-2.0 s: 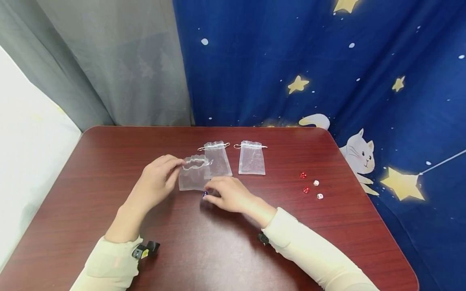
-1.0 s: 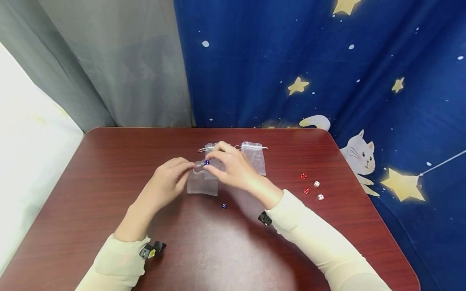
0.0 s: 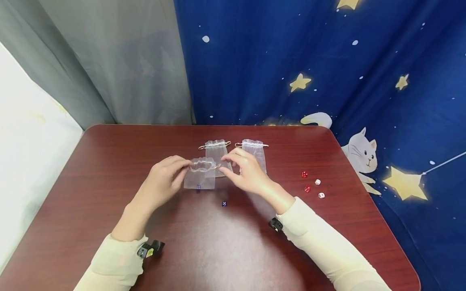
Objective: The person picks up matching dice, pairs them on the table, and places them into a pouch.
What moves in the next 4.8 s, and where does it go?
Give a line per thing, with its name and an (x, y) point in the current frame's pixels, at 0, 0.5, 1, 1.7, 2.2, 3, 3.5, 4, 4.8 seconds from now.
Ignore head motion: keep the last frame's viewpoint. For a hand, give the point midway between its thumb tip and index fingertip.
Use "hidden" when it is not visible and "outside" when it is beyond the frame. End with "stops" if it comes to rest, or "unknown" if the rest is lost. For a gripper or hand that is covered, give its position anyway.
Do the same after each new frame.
blue die: (224, 204) (224, 204) (224, 204) (224, 203) (224, 198) (232, 166) (228, 159) (217, 163) (210, 188)
right hand: (217, 166) (221, 179) (219, 197) (218, 204) (219, 202) (227, 169) (222, 162) (211, 165) (215, 172)

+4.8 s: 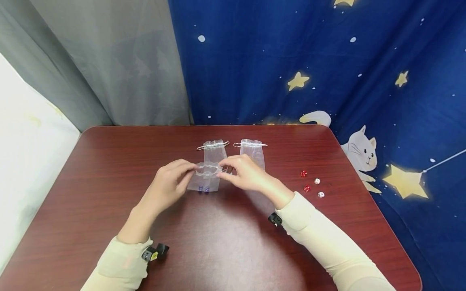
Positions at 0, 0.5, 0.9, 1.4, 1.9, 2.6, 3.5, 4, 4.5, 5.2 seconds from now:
sheer white drawstring pouch: (205, 178) (203, 178) (206, 178) (198, 176) (175, 171) (156, 166) (158, 198) (158, 198) (158, 198) (157, 195)
blue die: (201, 189) (199, 188) (206, 190) (198, 188) (175, 181) (157, 177) (157, 184) stops
blue die: (207, 189) (205, 188) (210, 189) (202, 186) (179, 180) (162, 176) (162, 182) stops
left hand: (191, 170) (187, 168) (180, 168) (165, 165) (140, 159) (121, 152) (136, 170) (142, 179) (141, 216) (127, 201)
right hand: (213, 173) (218, 168) (224, 165) (224, 163) (201, 163) (178, 161) (173, 183) (182, 185) (178, 213) (175, 195)

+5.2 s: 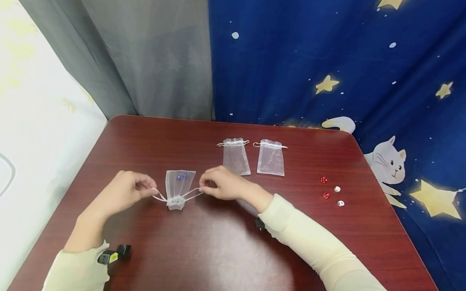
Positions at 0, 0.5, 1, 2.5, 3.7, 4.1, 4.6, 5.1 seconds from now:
sheer white drawstring pouch: (178, 188) (176, 167) (179, 158) (180, 148) stops
sheer white drawstring pouch: (236, 157) (236, 157) (236, 157) (236, 157) (245, 163) (247, 163) (254, 165) (254, 165)
blue die: (178, 177) (179, 174) (180, 172) hidden (180, 160) stops
blue die: (184, 176) (184, 174) (184, 172) hidden (186, 159) stops
left hand: (151, 193) (140, 155) (145, 142) (205, 155) (222, 159) (222, 157) (220, 155) (225, 181)
right hand: (197, 191) (194, 163) (194, 141) (246, 153) (275, 170) (273, 170) (283, 170) (313, 166)

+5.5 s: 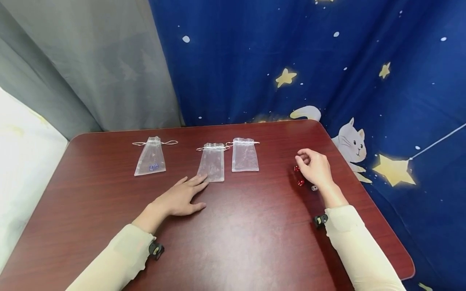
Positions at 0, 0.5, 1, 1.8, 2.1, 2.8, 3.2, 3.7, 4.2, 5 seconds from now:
red die: (296, 169) (297, 168) (297, 168) (260, 175) (246, 179) (225, 188) (212, 197) stops
right hand: (294, 156) (290, 168) (291, 170) (252, 177) (239, 181) (217, 192) (206, 201) (205, 203) (239, 181) (277, 174)

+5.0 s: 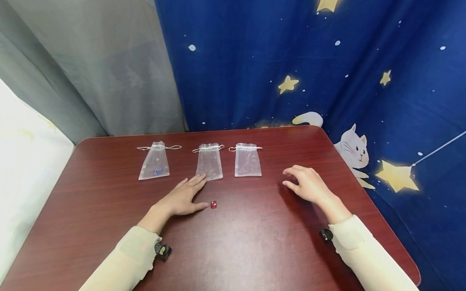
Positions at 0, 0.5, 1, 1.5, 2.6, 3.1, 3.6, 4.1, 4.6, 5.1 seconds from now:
red die: (303, 189) (303, 189) (305, 188) (304, 187) (294, 173) (277, 173) (258, 176) (245, 180) (233, 191) (229, 199)
right hand: (280, 179) (301, 181) (300, 189) (299, 189) (288, 175) (270, 175) (251, 179) (238, 182) (227, 194) (222, 205)

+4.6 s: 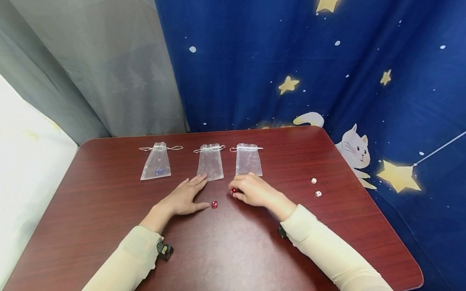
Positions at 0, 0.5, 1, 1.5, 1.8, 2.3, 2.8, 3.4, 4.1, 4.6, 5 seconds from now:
sheer white drawstring pouch: (210, 162) (210, 162) (210, 162) (210, 162) (210, 162) (210, 162) (210, 163) (212, 159) (218, 157) (215, 162) (216, 172)
red die: (234, 191) (229, 199) stops
right hand: (227, 194) (222, 205) (223, 203) (229, 197) (230, 193) (226, 178) (230, 174) (231, 169) (226, 155) (223, 161) (220, 167)

